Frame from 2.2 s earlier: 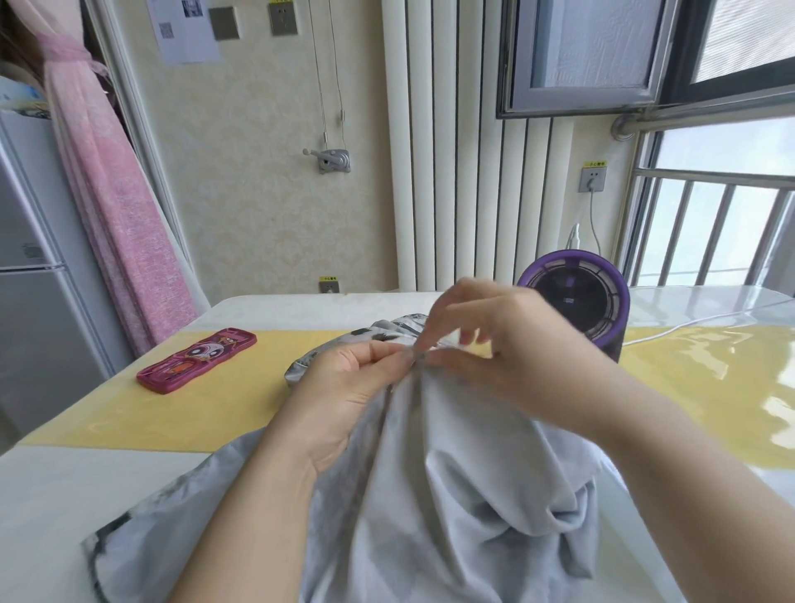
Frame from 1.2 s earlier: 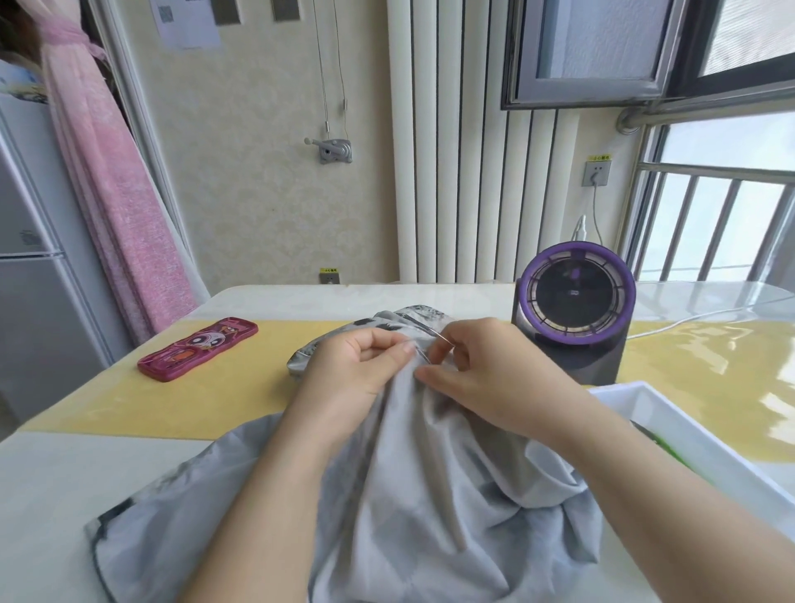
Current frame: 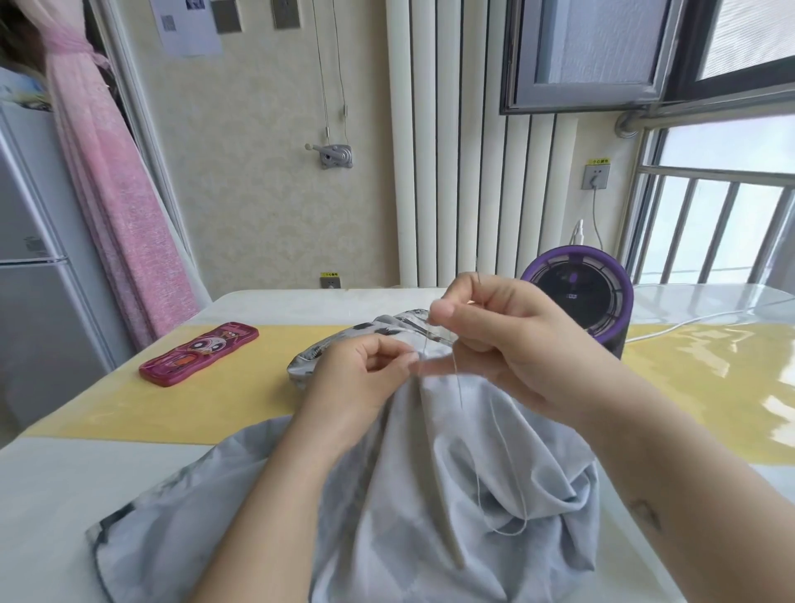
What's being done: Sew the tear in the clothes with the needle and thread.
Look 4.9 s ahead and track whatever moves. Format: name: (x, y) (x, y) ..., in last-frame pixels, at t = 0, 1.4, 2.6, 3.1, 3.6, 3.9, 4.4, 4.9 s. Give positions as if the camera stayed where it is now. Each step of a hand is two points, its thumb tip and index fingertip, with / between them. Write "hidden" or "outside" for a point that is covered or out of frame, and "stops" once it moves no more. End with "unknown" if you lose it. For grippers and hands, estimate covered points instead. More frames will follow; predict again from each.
light grey patterned garment: (416, 466) (413, 510) (410, 526) (414, 524) (404, 513) (395, 510) (391, 508) (408, 511)
sewing needle with white thread: (429, 333) (518, 368) (463, 342) (466, 344) (474, 351) (455, 374) (464, 394) (472, 392)
left hand: (415, 354)/(419, 355) (438, 410)/(442, 410) (432, 417)/(413, 402) (401, 405)/(404, 412) (426, 405)/(395, 389) (376, 405)/(373, 405) (392, 437)/(380, 433) (459, 417)/(457, 396)
right hand: (421, 308)/(447, 326) (504, 389)/(518, 389) (449, 354)/(445, 353) (456, 354)/(454, 356) (466, 358)/(462, 355) (454, 386)/(455, 385) (456, 409)/(463, 414) (461, 410)/(487, 419)

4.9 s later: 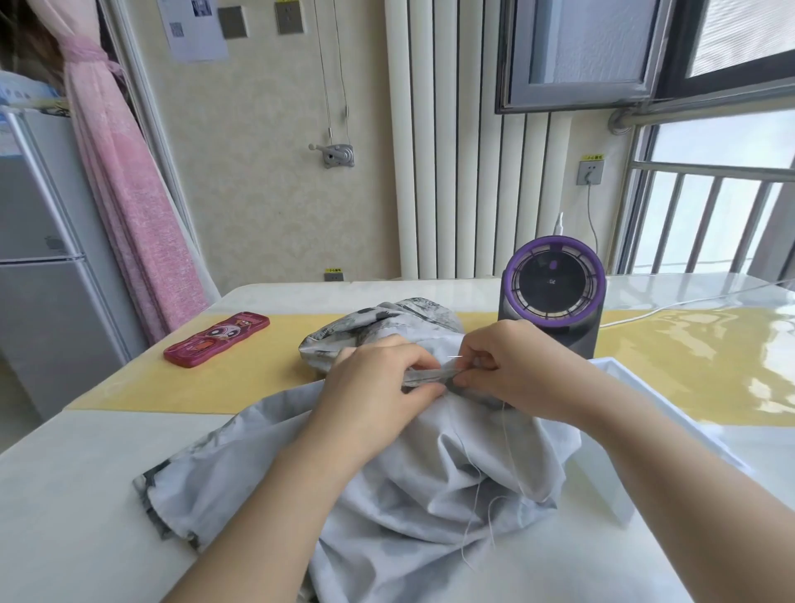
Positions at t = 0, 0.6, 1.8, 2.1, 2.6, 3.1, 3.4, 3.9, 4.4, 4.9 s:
light grey patterned garment: (404, 454) (404, 435) (399, 444) (400, 441) (402, 441) (398, 435) stops
sewing needle with white thread: (457, 357) (451, 348) (436, 365) (436, 362) (425, 348) (410, 351) (413, 314) (487, 255) (459, 270) (470, 245)
left hand: (447, 378)/(445, 362) (435, 352)/(439, 352) (420, 355)/(427, 364) (420, 354)/(427, 361) (421, 348)/(432, 348) (404, 334)/(413, 333) (409, 335)/(413, 335) (421, 346)/(419, 345) (425, 347)/(424, 347) (414, 343)/(426, 346)
right hand: (448, 373)/(469, 377) (445, 354)/(451, 351) (443, 341)/(444, 349) (443, 338)/(438, 345) (427, 336)/(423, 325) (411, 363)/(416, 343) (413, 312)/(428, 330) (469, 262)/(464, 275) (453, 270)/(457, 280) (464, 265)/(459, 270)

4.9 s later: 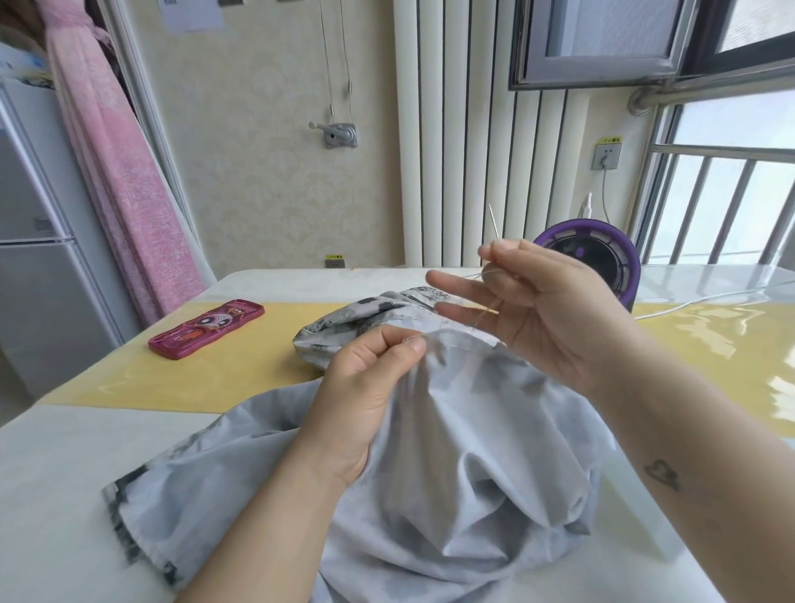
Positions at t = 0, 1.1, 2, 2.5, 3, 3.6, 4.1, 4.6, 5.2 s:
sewing needle with white thread: (494, 225) (452, 337) (449, 344) (434, 339) (417, 343) (442, 296) (430, 314) (461, 321) (460, 271)
left hand: (425, 342)/(439, 346) (437, 357)/(437, 354) (437, 359)/(437, 352) (447, 349)/(446, 347) (425, 342)/(441, 339) (418, 347)/(418, 345) stops
right hand: (485, 249)/(481, 255) (464, 333)/(453, 335) (471, 339)/(448, 350) (444, 326)/(431, 331) (411, 349)/(410, 344) (444, 312)/(441, 315) (421, 313)/(442, 334) (436, 365)/(456, 368) (448, 273)/(465, 290)

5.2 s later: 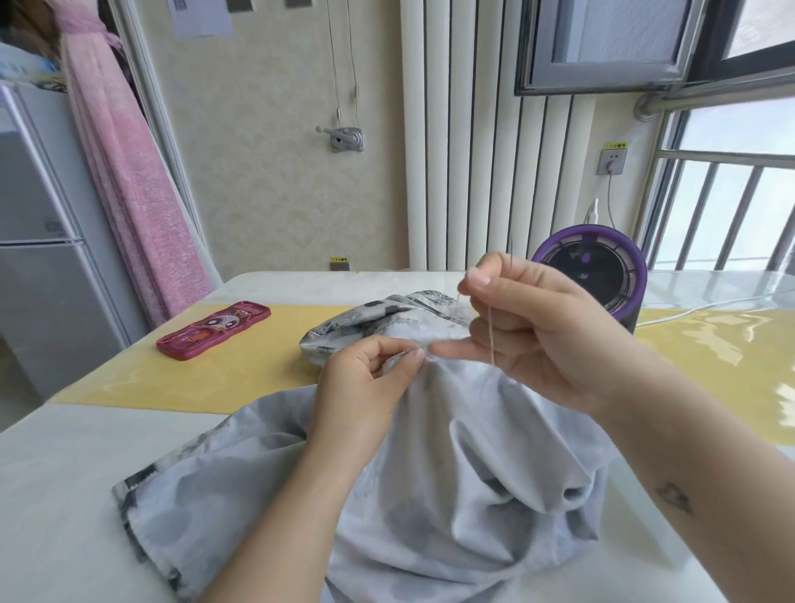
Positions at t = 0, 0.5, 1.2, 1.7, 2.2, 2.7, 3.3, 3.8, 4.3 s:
sewing needle with white thread: (470, 276) (487, 299) (484, 323) (482, 323) (486, 321) (487, 323) (486, 327) stops
left hand: (422, 349)/(427, 345) (429, 350)/(431, 345) (428, 360)/(438, 361) (421, 361)/(431, 353) (429, 358)/(430, 351) (430, 363)/(433, 359) (421, 351)/(427, 352) (411, 362)/(403, 372) (434, 374)/(445, 341)
right hand: (458, 277)/(474, 294) (450, 322)/(460, 329) (472, 330)/(479, 329) (465, 340)/(475, 341) (472, 334)/(484, 335) (473, 338)/(485, 341) (474, 343)/(486, 346) (465, 349)/(480, 352) (468, 349)/(482, 352)

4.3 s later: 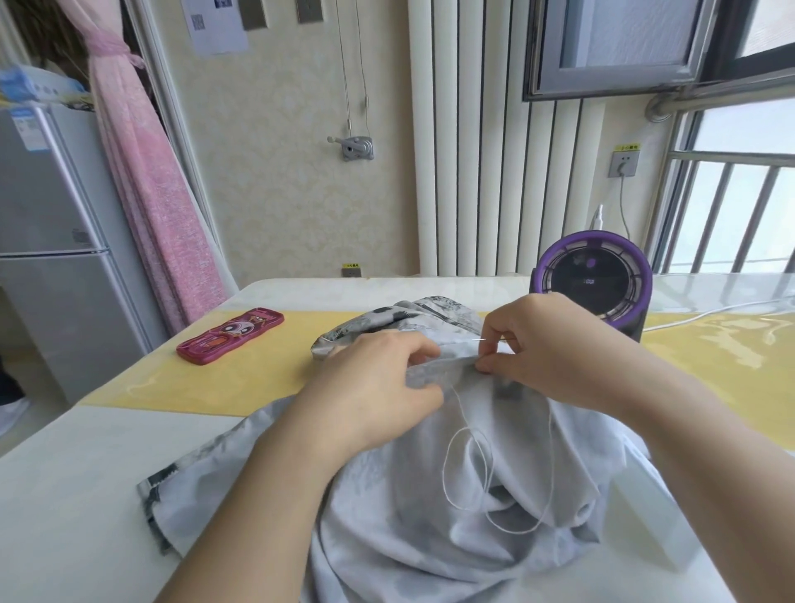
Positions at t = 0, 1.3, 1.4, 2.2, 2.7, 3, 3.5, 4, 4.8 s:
sewing needle with white thread: (486, 338) (450, 370) (451, 371) (450, 371) (431, 364) (422, 359) (447, 320) (486, 289) (527, 230)
left hand: (438, 379)/(448, 347) (433, 361)/(433, 362) (432, 361)/(435, 362) (437, 359)/(443, 362) (414, 344)/(420, 342) (419, 342)/(426, 343) (436, 352)/(441, 351) (423, 349)/(427, 349) (422, 351)/(427, 351)
right hand: (470, 354)/(484, 357) (453, 356)/(454, 379) (452, 358)/(454, 379) (456, 362)/(456, 384) (433, 364)/(428, 366) (425, 365)/(421, 361) (426, 334)/(427, 353) (484, 295)/(489, 318) (515, 250)/(509, 258)

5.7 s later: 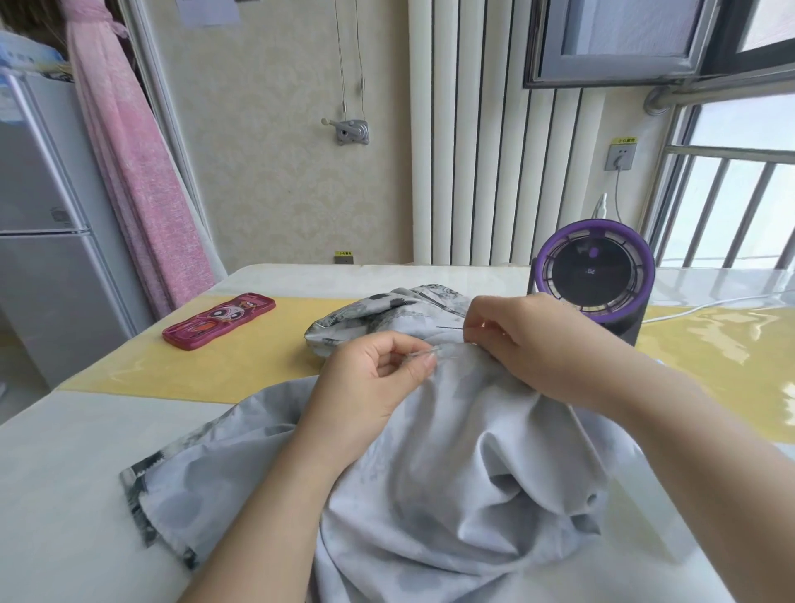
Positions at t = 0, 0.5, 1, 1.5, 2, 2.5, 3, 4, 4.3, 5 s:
sewing needle with white thread: (451, 328) (446, 344) (445, 344) (444, 344) (432, 343) (425, 348) (415, 357) (497, 247) (460, 310) (477, 304)
left hand: (434, 359)/(439, 355) (434, 356)/(437, 353) (432, 356)/(436, 352) (431, 357)/(435, 350) (435, 360)/(444, 352) (429, 343)/(444, 339) (427, 347)/(439, 342) (414, 347)/(417, 348) stops
right hand: (466, 325)/(465, 336) (475, 327)/(442, 337) (473, 337)/(441, 350) (470, 337)/(439, 351) (448, 340)/(428, 345) (427, 351)/(419, 349) (417, 350)/(415, 357) (478, 266)/(505, 280) (417, 354)/(441, 356) (434, 341)/(450, 347)

